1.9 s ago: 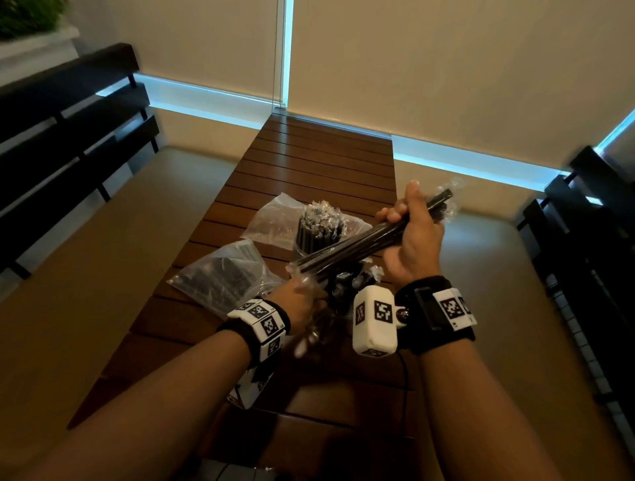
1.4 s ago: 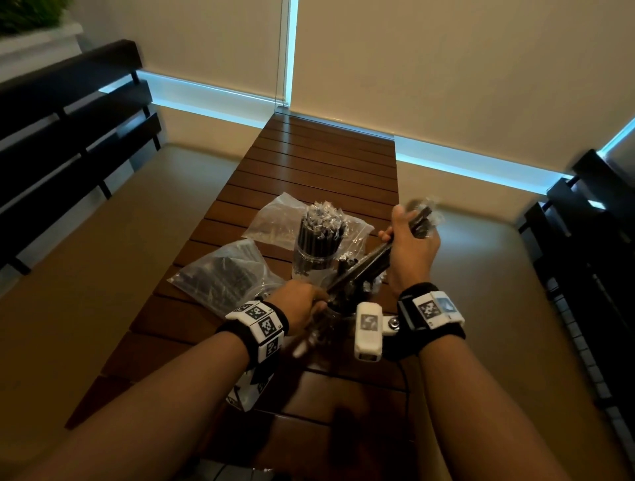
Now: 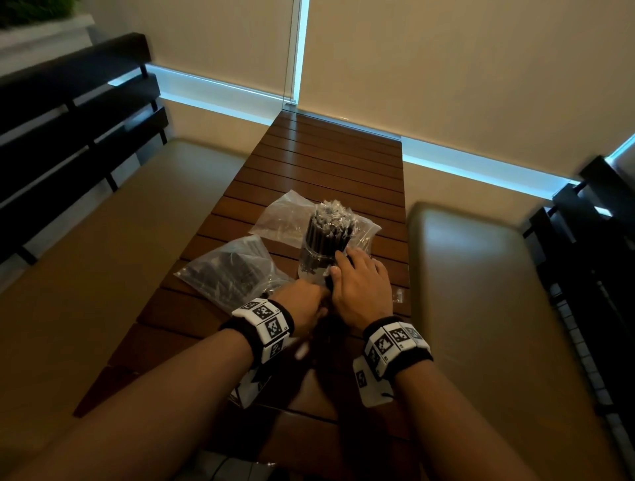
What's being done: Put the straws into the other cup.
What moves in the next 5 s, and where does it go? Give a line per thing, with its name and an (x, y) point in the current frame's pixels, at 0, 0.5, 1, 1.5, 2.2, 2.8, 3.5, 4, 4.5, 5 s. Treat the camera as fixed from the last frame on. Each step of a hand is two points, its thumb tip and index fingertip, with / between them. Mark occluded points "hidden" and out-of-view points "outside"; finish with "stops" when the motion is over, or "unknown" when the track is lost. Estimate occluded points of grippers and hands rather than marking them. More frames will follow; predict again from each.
bunch of wrapped black straws: hidden hidden hidden hidden (320, 221) (286, 171) (313, 225) (339, 243) hidden hidden
clear plastic zip bag: (234, 275) (245, 287) (230, 296) (237, 297) (249, 289) (227, 276) stops
left hand: (324, 307)/(324, 302) (253, 270)/(261, 264) (245, 276)/(256, 268) (250, 264)/(260, 262) (284, 273)/(279, 245) (315, 187)/(300, 198) (344, 208)/(325, 220) (369, 248)/(356, 256) (369, 234)/(384, 181) (363, 292)/(352, 252)
right hand: (335, 267)/(337, 252) (279, 296)/(272, 303) (246, 310)/(250, 303) (261, 311)/(267, 303) (341, 249)/(347, 245) (342, 184)/(335, 189) (345, 248)/(360, 239) (318, 279)/(337, 249) (327, 275)/(342, 258) (325, 275)/(343, 253)

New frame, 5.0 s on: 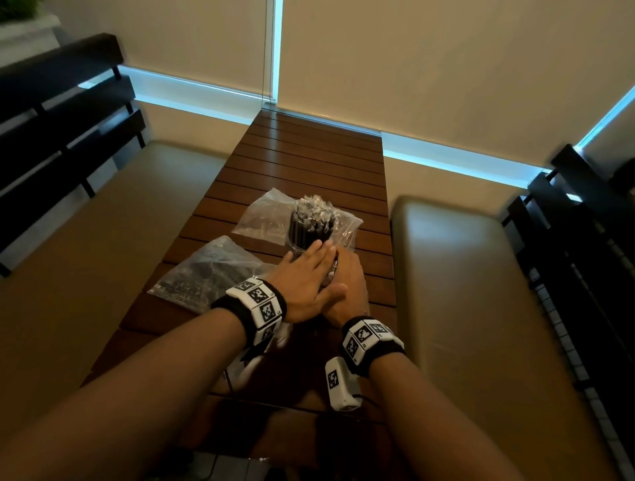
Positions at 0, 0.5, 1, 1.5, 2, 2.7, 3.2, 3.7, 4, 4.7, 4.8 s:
bunch of wrapped black straws: hidden hidden hidden hidden hidden (271, 207) (247, 181) (265, 202) (286, 216) (315, 233) (316, 239)
clear plastic zip bag: (212, 275) (208, 279) (214, 293) (202, 291) (228, 279) (220, 269) stops
left hand: (344, 283)/(334, 245) (258, 298)/(255, 270) (225, 280)/(239, 268) (219, 277)/(238, 268) (228, 260)/(238, 254) (261, 251)/(271, 228) (276, 193)/(261, 198) (298, 202)/(284, 211) (316, 199)/(298, 214) (343, 235)/(336, 239) (344, 242)/(333, 243)
right hand: (308, 269)/(325, 247) (274, 253)/(278, 254) (232, 300)/(239, 295) (237, 308)/(244, 313) (248, 306)/(252, 296) (286, 240)/(287, 223) (272, 200)/(283, 179) (332, 183)/(328, 173) (296, 287)/(338, 230) (296, 280)/(322, 243) (300, 282)/(322, 249)

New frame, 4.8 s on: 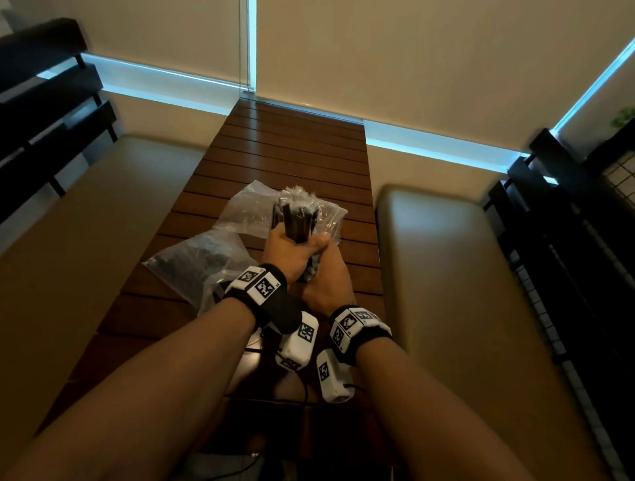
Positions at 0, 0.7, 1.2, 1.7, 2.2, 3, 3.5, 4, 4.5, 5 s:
bunch of wrapped black straws: hidden hidden hidden hidden hidden (245, 270) (260, 209) (231, 189) (254, 219) (286, 209)
clear plastic zip bag: (203, 266) (203, 266) (203, 266) (198, 289) (182, 299) (221, 284) (188, 266) stops
left hand: (328, 233)/(317, 234) (321, 268)/(311, 236) (288, 247)/(286, 212) (199, 277)/(214, 262) (189, 298)/(205, 282) (211, 263)/(218, 252) (254, 245)/(247, 216) (254, 202)/(241, 198) (289, 216)/(270, 220) (314, 204)/(299, 214)
right hand: (285, 276)/(306, 241) (296, 271)/(315, 239) (284, 274)/(315, 233) (217, 304)/(216, 304) (209, 308)/(212, 300) (261, 286)/(269, 278) (266, 242)/(277, 232) (277, 165)/(277, 160) (316, 207)/(324, 187) (270, 281)/(304, 237)

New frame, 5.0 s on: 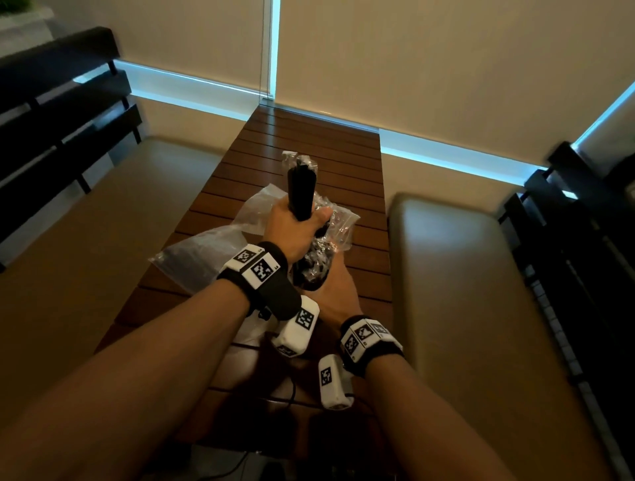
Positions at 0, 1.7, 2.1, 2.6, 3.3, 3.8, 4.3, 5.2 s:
bunch of wrapped black straws: hidden hidden hidden hidden hidden (278, 227) (237, 180) (249, 199)
clear plastic zip bag: (208, 261) (208, 261) (217, 277) (218, 280) (198, 286) (177, 270) (171, 268) (171, 268)
left hand: (327, 207)/(312, 216) (336, 282)/(320, 238) (247, 296)/(248, 257) (209, 268)/(226, 259) (203, 261)/(210, 254) (208, 266)/(226, 253) (273, 176)/(279, 191) (287, 203)/(265, 219)
right hand: (282, 279)/(316, 239) (301, 275)/(323, 248) (285, 258)/(296, 246) unknown

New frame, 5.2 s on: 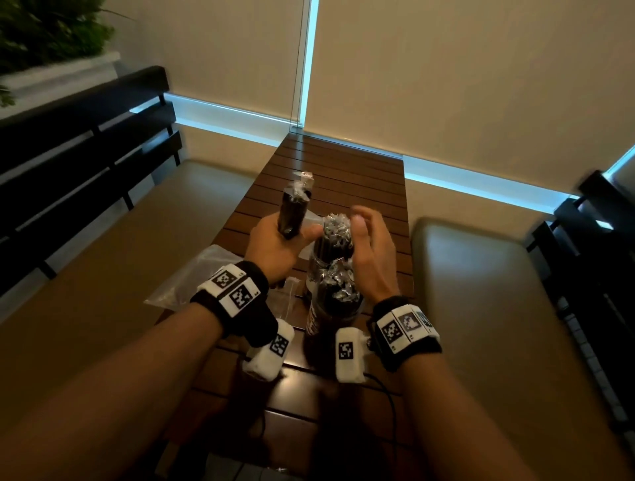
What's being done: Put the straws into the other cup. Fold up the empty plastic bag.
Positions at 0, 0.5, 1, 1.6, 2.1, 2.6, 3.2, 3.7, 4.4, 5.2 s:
bunch of wrapped black straws: (290, 220) (311, 232) (311, 224) (306, 232) (318, 240) (320, 260) hidden hidden hidden hidden
clear plastic zip bag: (203, 283) (203, 283) (203, 283) (203, 283) (203, 283) (203, 283) (203, 283) (203, 283) (203, 283) (214, 292)
left hand: (324, 225)/(303, 240) (340, 227)/(331, 240) (337, 216)/(330, 229) (333, 226)/(326, 240) (340, 237)/(332, 251) (347, 264)/(327, 261) (363, 273)/(353, 252) (326, 261)/(316, 234) (344, 329)/(342, 288) (260, 306)/(252, 293)
right hand: (353, 217)/(348, 208) (325, 308)/(341, 263) (310, 293)/(346, 271) (310, 297)/(343, 268) (318, 298)/(343, 269) (314, 303)/(338, 276) (313, 305)/(331, 274) (333, 288)/(354, 260) (325, 269)/(331, 274) (283, 274)/(278, 273)

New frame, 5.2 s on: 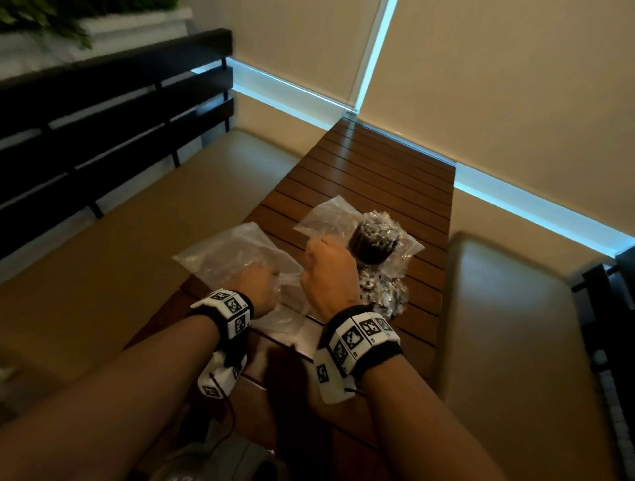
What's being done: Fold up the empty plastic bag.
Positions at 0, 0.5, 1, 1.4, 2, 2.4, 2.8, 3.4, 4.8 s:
clear plastic zip bag: (246, 273) (246, 281) (239, 272) (235, 190) (241, 301) (240, 307) (240, 302) (238, 302) (246, 297)
left hand: (284, 292)/(279, 276) (214, 268)/(208, 252) (220, 241)/(214, 247) (230, 215)/(236, 201) (201, 324)/(204, 324) (188, 326)/(200, 310) (204, 365)/(237, 337) (187, 336)/(205, 325) (210, 322)/(228, 316)
right hand: (314, 267)/(310, 265) (251, 319)/(260, 295) (243, 339)/(251, 315) (261, 228)/(270, 183) (277, 348)/(272, 337) (284, 351)/(284, 332) (247, 369)/(255, 348) (281, 349)/(276, 335) (276, 335)/(274, 325)

